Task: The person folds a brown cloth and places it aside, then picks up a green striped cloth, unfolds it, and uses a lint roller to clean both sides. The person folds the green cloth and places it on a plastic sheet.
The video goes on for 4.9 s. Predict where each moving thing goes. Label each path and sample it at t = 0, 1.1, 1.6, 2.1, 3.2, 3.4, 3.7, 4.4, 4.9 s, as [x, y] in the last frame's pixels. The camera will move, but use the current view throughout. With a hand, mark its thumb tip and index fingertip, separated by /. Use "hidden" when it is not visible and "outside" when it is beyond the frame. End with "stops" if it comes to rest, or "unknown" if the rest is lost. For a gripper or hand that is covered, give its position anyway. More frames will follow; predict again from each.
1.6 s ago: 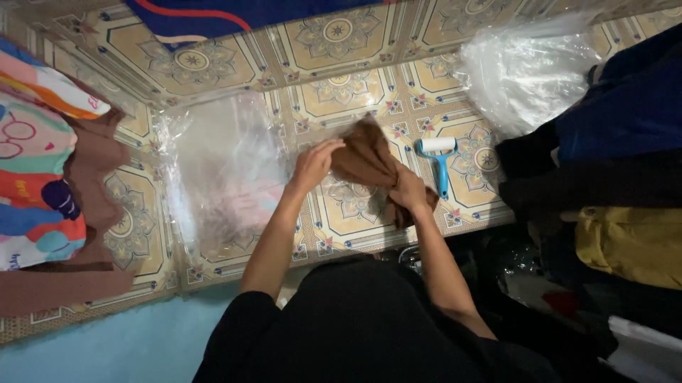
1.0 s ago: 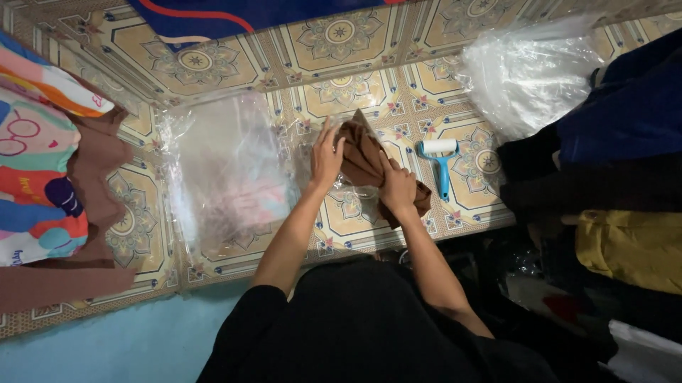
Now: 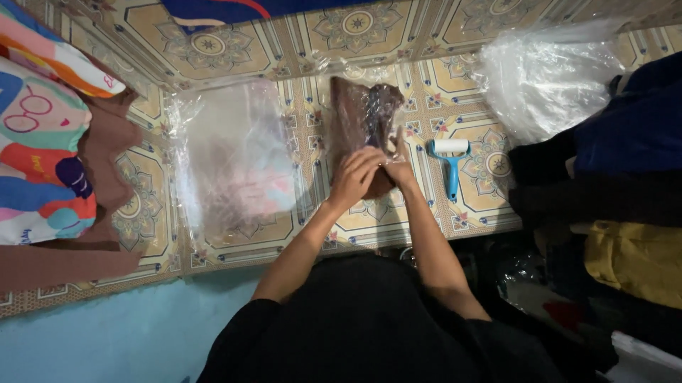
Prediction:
brown cloth: [365, 132] [358, 122] [358, 121] [366, 132] [362, 142] [364, 146] [362, 146] [356, 154] [373, 190]
clear plastic bag: [363, 115] [358, 120] [358, 121] [366, 130] [362, 142] [364, 146] [362, 146] [355, 154] [370, 191]
left hand: [377, 166]/[385, 158] [361, 164]/[368, 144] [334, 169]/[322, 150] [337, 191]/[333, 174] [339, 196]/[344, 183] [345, 172]/[342, 160] [355, 168]/[346, 146] [343, 161]/[317, 157] [364, 193]/[344, 188]
right hand: [372, 152]/[386, 143] [384, 167]/[391, 153] [358, 168]/[349, 146] [357, 181]/[347, 157] [392, 203]/[383, 180] [379, 163]/[391, 136] [359, 159]/[377, 135] [362, 155]/[394, 152] [393, 201]/[406, 203]

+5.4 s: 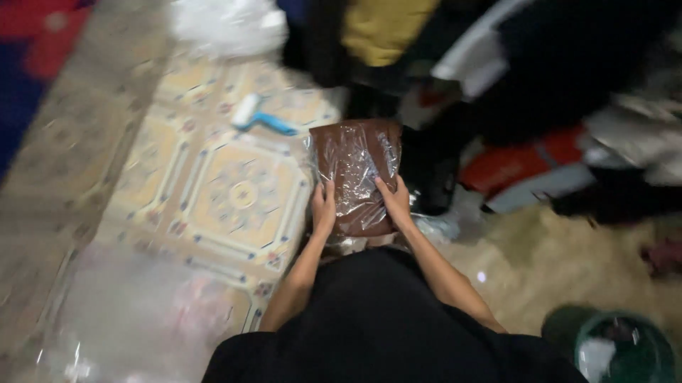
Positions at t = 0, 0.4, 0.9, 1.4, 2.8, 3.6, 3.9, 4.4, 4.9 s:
brown cloth: [357, 176] [396, 169] [411, 182] stops
clear plastic bag: [355, 178] [393, 170] [408, 185] stops
left hand: [331, 178]/[323, 182] [395, 155]/[381, 153] [428, 137]/[437, 130] [450, 110]/[464, 104] outside outside outside outside [595, 13]/outside
right hand: [374, 175]/[390, 169] [438, 166]/[455, 165] [467, 153]/[470, 145] [486, 130]/[491, 116] outside outside outside outside [654, 47]/outside

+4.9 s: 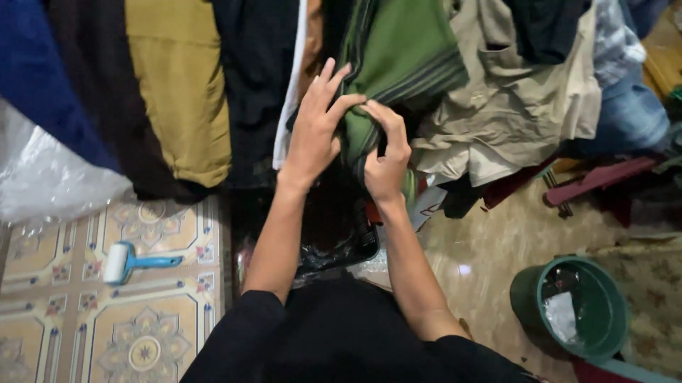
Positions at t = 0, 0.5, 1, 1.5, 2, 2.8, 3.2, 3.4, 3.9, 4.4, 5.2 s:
green striped cloth: [392, 85] [267, 150] [156, 276] [71, 359] outside [133, 365] [129, 370] [116, 378] outside [134, 366] outside
blue and white lint roller: [133, 263] [133, 263] [133, 263] [133, 263] [133, 263] [94, 259] [72, 278] stops
left hand: [331, 117]/[364, 93] [243, 174]/[229, 155] [157, 285]/[93, 283] outside outside [128, 381]/outside outside [121, 382]/outside outside [144, 377]/outside outside
right hand: [378, 132]/[370, 101] [279, 188]/[270, 142] [164, 264]/[148, 233] [127, 357]/[120, 343] [112, 350]/[95, 340] [112, 284]/[100, 275] [144, 371]/[128, 367] [118, 342]/[119, 341] [36, 330]/[52, 332] [138, 335]/[85, 341] outside

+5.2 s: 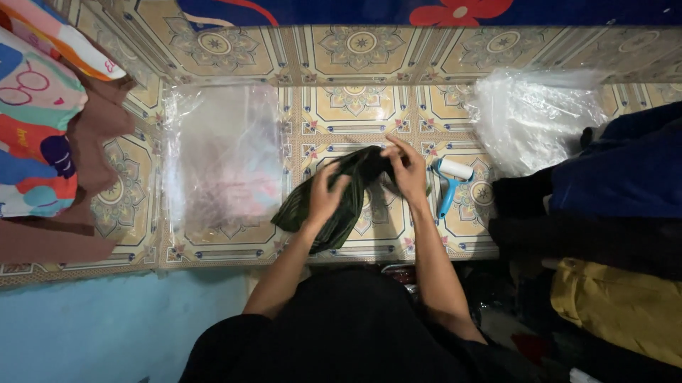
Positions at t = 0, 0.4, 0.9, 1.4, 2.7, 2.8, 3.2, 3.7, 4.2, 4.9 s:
green striped cloth: [343, 194] [346, 188] [348, 197] [375, 152] [344, 173] [348, 175] [356, 182] [361, 187] [354, 198] [345, 178]
left hand: [348, 181]/[339, 167] [363, 180]/[359, 158] [359, 162]/[362, 149] [332, 155]/[337, 140] [317, 193]/[317, 180] [306, 188]/[311, 179] [295, 171]/[292, 167] [319, 185]/[315, 184] [285, 164]/[272, 151] [354, 210]/[349, 181]
right hand: [387, 151]/[385, 136] [382, 139]/[383, 124] [367, 166]/[362, 157] [432, 118]/[427, 112] [400, 178]/[399, 174] [410, 177]/[409, 175] [429, 180]/[430, 169] [390, 173]/[399, 160] [408, 156]/[412, 151] [452, 190]/[473, 180]

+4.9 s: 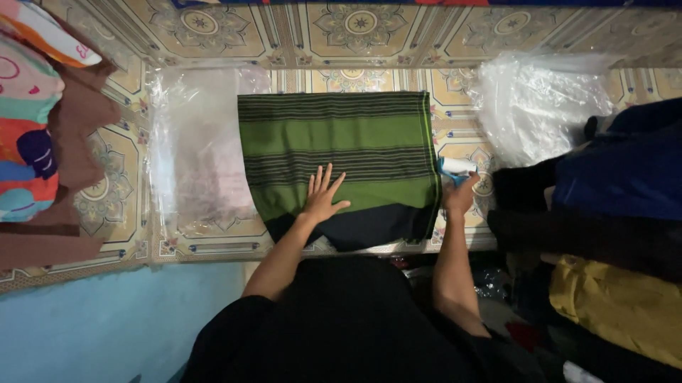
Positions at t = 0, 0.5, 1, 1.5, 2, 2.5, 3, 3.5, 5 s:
blue and white lint roller: [457, 176] [400, 164] [416, 173] [408, 126] [411, 114] [367, 144] [360, 163] [322, 144] [409, 153]
left hand: [351, 202]/[345, 171] [355, 204]/[349, 172] [353, 213]/[350, 178] [348, 201]/[343, 161] [348, 202]/[342, 160] [333, 188]/[328, 162] [316, 185]/[305, 159] [308, 185]/[288, 159] [335, 178]/[323, 152]
right hand: [450, 180]/[472, 170] [390, 177]/[408, 157] [415, 184]/[423, 171] [408, 143]/[413, 128] [413, 138]/[419, 119] [374, 157]/[371, 139] [368, 172]/[367, 156] [345, 148]/[339, 137] [409, 178]/[422, 160]

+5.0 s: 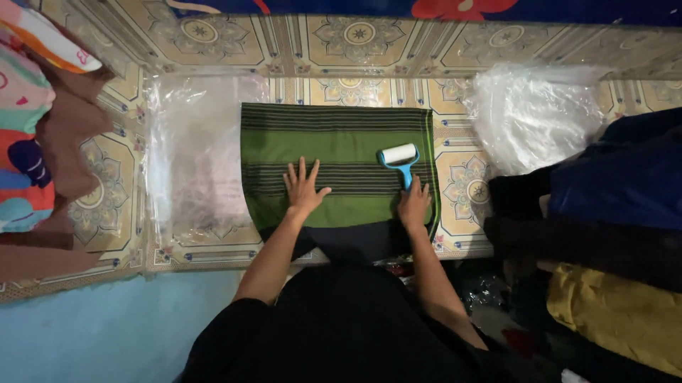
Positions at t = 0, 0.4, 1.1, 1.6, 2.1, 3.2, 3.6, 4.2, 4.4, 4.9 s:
green striped cloth: [339, 181] [339, 165] stops
blue and white lint roller: [403, 165] [395, 138] [406, 162] [412, 203] [392, 195] [372, 185] [344, 169] [301, 172] [325, 185] [273, 184]
left hand: [330, 188]/[317, 162] [328, 170]/[315, 142] [333, 214]/[322, 178] [328, 213]/[323, 187] [328, 215]/[321, 188] [321, 210]/[314, 180] [324, 211]/[316, 182] [300, 213]/[279, 192] [297, 225]/[276, 198] [289, 224]/[282, 215]
right hand: [403, 188]/[415, 171] [403, 163]/[408, 138] [408, 189]/[408, 161] [421, 217]/[417, 200] [398, 208]/[394, 191] [394, 202]/[380, 186] [357, 185]/[348, 171] [318, 185]/[307, 172] [347, 196]/[335, 184] [295, 197]/[280, 183]

